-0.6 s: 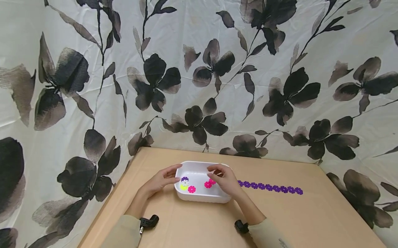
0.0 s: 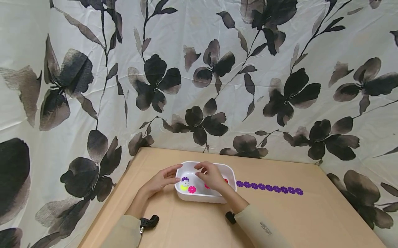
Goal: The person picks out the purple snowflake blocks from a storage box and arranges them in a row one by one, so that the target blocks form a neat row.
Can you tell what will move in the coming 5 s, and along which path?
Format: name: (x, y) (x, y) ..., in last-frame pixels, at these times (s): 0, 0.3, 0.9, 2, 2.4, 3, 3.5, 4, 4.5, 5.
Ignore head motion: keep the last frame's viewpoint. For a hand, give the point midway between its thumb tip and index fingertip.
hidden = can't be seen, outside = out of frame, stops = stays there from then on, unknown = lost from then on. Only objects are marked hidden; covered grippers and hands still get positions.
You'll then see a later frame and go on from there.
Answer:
purple snowflake block: (185, 180) (185, 180) (185, 180) (185, 180) (185, 180) (185, 181) (185, 180) (188, 174) (209, 173) (232, 166)
right hand: (193, 172) (190, 174) (184, 178) (183, 181) (184, 182) (184, 183) (183, 181) (187, 175) (208, 174) (232, 166)

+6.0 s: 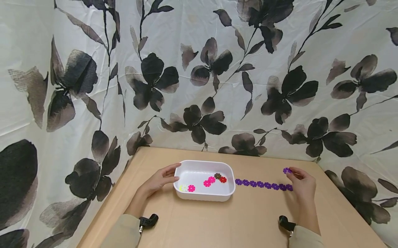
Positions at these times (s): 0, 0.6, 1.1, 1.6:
purple snowflake block: (287, 171) (300, 182) (305, 187) (304, 187)
right hand: (289, 171) (304, 182) (309, 187) (309, 189)

